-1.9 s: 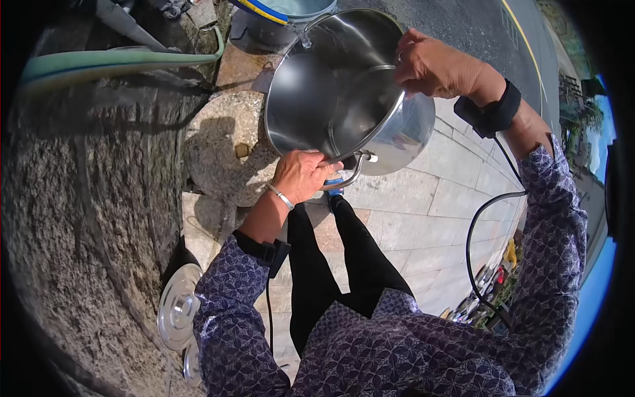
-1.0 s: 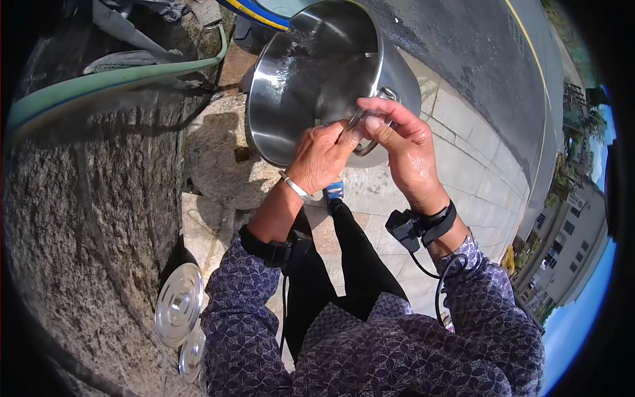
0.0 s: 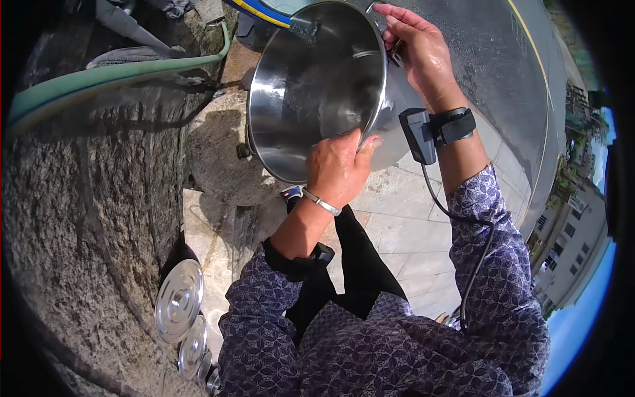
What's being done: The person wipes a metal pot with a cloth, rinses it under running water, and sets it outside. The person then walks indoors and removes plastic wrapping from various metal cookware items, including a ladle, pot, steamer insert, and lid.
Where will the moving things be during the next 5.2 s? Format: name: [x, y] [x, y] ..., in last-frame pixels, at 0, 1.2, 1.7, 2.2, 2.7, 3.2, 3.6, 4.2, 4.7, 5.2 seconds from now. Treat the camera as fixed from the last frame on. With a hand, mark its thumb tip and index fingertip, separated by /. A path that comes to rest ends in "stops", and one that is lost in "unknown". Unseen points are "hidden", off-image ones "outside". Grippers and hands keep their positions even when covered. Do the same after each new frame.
large stainless steel pot: [332, 91] [340, 90] [343, 86] [330, 97] [356, 85] [373, 92] [345, 75] [327, 63] [318, 64] [317, 61]
left hand: [378, 138]/[360, 147] [374, 102]/[361, 109] [320, 118]/[314, 122] [267, 65]/[266, 78] [330, 6]/[325, 14] [290, 70]/[299, 77] [265, 82]/[268, 86] [250, 96]/[267, 96] [251, 98]/[253, 96] [240, 105]/[248, 103]
right hand: [397, 23]/[382, 12] [424, 128]/[407, 129] [428, 74]/[407, 78] [407, 80]/[386, 77] [420, 102]/[405, 97] [444, 63]/[437, 63] [418, 31]/[405, 21] [397, 42]/[393, 31] [390, 36]/[387, 27] [391, 4]/outside

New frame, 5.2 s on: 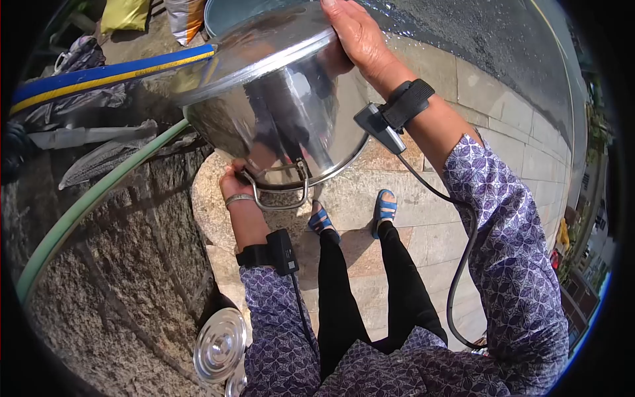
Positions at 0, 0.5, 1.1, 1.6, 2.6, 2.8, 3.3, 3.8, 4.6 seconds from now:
large stainless steel pot: [280, 99] [277, 103] [299, 66] [295, 68] [299, 98] [297, 92] [301, 91] [324, 102] [318, 138]
left hand: [228, 163]/[234, 160] [223, 161]/[232, 157] [254, 159]/[268, 160] [260, 157]/[294, 138] [285, 180]/[321, 173] [282, 174]/[319, 165] [277, 165]/[304, 159] [254, 123]/[247, 132] [236, 189]/[225, 150]
right hand: outside [370, 112]/[361, 112] [354, 115]/[350, 92] [315, 147]/[312, 143] [320, 147]/[319, 136] [298, 139]/[299, 130] [297, 137]/[300, 128] [297, 189]/[299, 186] [419, 135]/[418, 107]

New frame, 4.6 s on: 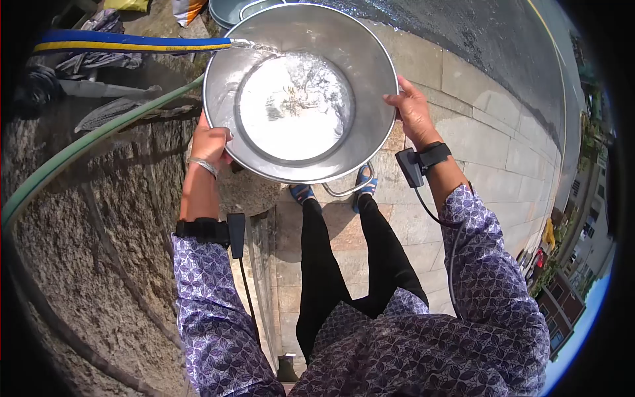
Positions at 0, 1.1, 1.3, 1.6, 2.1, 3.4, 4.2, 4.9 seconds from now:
large stainless steel pot: [300, 94] [323, 57] [324, 40] [318, 50] [268, 74] [269, 112] [233, 230] [231, 224]
left hand: [230, 131]/[224, 102] [329, 31]/[324, 27] [336, 40]/[335, 33] [315, 53]/[318, 49] [229, 98]/[241, 95] [220, 166]/[236, 144] [260, 257]/[260, 239] [258, 243]/[259, 232]
right hand: [387, 98]/[388, 77] [344, 76]/[345, 46] [428, 60]/[432, 52] [406, 55]/[400, 52] [337, 78]/[339, 60] [328, 163]/[330, 147] [332, 194]/[323, 181] [295, 182]/[291, 176]

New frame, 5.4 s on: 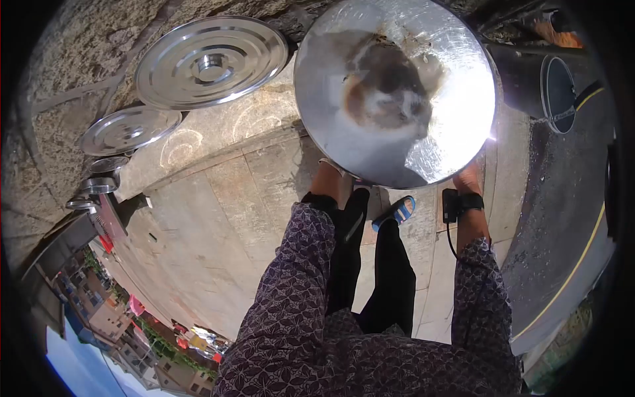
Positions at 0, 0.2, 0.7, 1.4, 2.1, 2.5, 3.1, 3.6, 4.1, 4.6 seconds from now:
left hand: [340, 126]/[352, 122] [336, 129]/[349, 127] [322, 173]/[318, 171] [258, 256]/[259, 257] [241, 229]/[243, 228] [235, 209]/[238, 209] [245, 202]/[249, 204] [233, 215]/[237, 215] [236, 278]/[239, 274] [244, 311]/[247, 307]
right hand: [456, 142]/[452, 139] [449, 144]/[449, 131] [517, 170]/[519, 156] unknown

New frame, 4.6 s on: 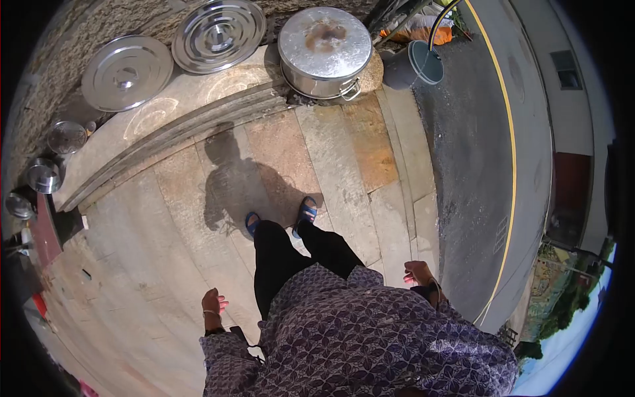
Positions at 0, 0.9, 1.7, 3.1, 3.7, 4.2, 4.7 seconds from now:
left hand: [214, 287]/[215, 287] [184, 362]/[190, 360] [142, 364]/[150, 363] [60, 345]/[63, 345] [49, 334]/[51, 334] unknown
right hand: [407, 262]/[405, 265] [185, 210]/[182, 204] [67, 284]/[67, 281] [35, 288]/[35, 286] unknown

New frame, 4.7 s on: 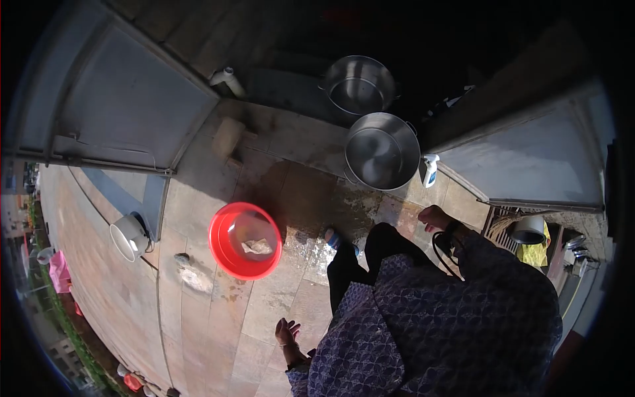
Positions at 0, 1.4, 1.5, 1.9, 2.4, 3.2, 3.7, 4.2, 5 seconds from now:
left hand: [282, 317]/[283, 315] [200, 86]/[199, 91] [199, 82]/[199, 87] [213, 59]/[212, 65] [221, 52]/[220, 58] outside outside outside outside
right hand: [420, 215]/[420, 216] [330, 101]/[329, 108] [327, 103]/[326, 110] [325, 102]/[324, 109] [350, 76]/[349, 79] [321, 59]/[317, 60] [294, 57]/[293, 60] [324, 57]/[323, 60] [407, 40]/[402, 39]

